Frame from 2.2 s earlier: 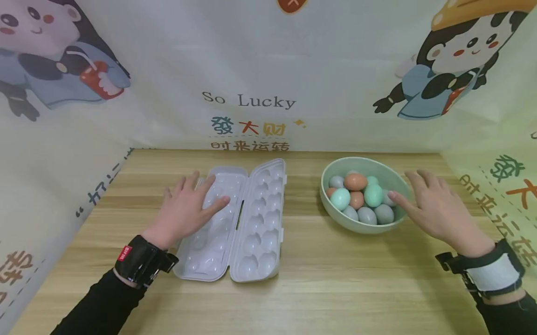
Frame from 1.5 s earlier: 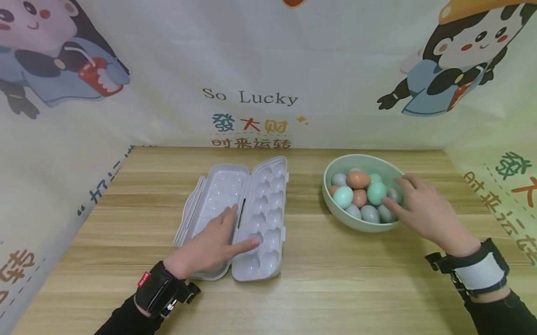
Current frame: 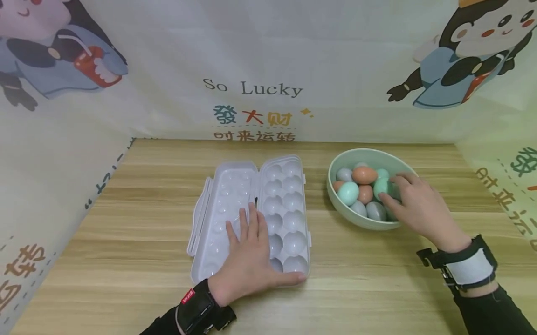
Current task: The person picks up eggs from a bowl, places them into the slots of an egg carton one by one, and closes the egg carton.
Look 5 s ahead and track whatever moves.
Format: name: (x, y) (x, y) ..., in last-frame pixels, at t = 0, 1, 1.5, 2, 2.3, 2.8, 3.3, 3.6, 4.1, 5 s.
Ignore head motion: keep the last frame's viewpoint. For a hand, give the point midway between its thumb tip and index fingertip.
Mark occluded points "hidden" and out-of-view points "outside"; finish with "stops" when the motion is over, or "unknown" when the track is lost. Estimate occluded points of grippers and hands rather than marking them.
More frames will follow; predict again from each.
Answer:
white plastic egg carton: (252, 221) (259, 225) (266, 208) (263, 197) (263, 198) (263, 200) (262, 201) stops
left hand: (275, 235) (305, 261) (302, 250) (307, 255) (306, 249) (299, 247) (299, 247) unknown
right hand: (371, 186) (370, 183) (365, 179) (367, 180) (358, 186) (366, 179) (369, 181) (366, 181) (366, 185) (363, 189)

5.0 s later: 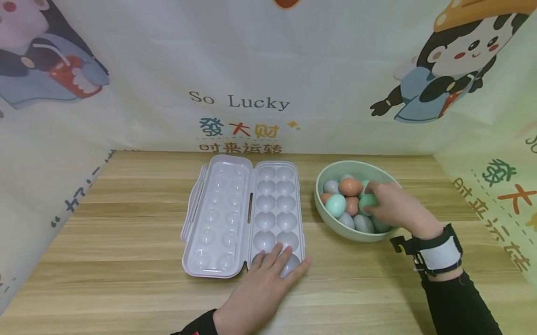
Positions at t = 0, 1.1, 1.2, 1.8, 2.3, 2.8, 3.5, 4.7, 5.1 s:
mint green egg: (368, 203) (354, 177) (339, 174) (291, 165) (268, 170) (262, 173) stops
left hand: (287, 263) (288, 263) (288, 263) (289, 266) (289, 267) (291, 269) (297, 283) (298, 289) (298, 288)
right hand: (350, 200) (338, 177) (326, 173) (282, 169) (264, 171) (258, 171) (257, 173) (255, 176) (251, 170)

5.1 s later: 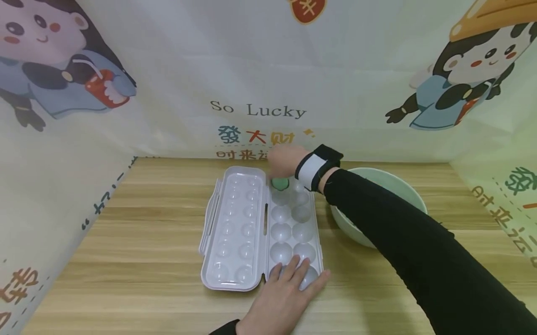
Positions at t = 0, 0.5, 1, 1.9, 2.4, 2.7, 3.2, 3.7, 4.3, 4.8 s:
left hand: (315, 292) (307, 274) stops
right hand: (267, 176) (302, 163) (340, 181) (347, 206) (338, 206) stops

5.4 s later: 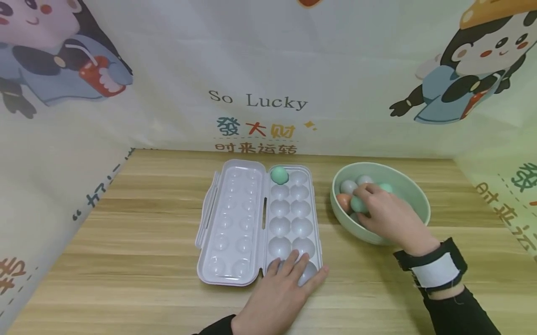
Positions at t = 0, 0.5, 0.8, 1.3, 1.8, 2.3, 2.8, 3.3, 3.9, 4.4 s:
pale mint green egg: (359, 203) (361, 202) (360, 201) (359, 200) (353, 197) (330, 192) (321, 169) (305, 156) (296, 162) (299, 170)
left hand: (306, 273) (306, 272) (306, 272) (306, 273) (305, 272) (306, 273) (307, 273) (306, 271) (307, 274) (314, 286)
right hand: (343, 203) (346, 201) (345, 200) (344, 198) (336, 195) (315, 191) (307, 170) (294, 159) (286, 164) (290, 171)

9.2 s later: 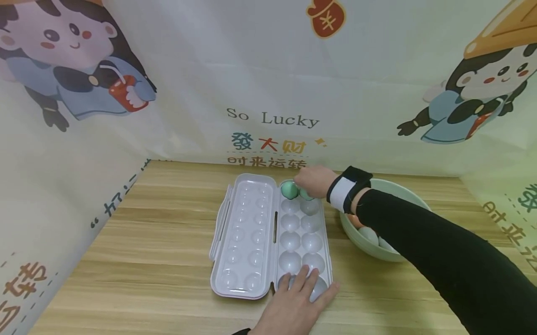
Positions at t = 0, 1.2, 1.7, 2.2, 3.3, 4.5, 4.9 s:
right hand: (299, 189) (340, 201) (375, 210) (375, 202) (364, 201) (359, 204) (359, 205)

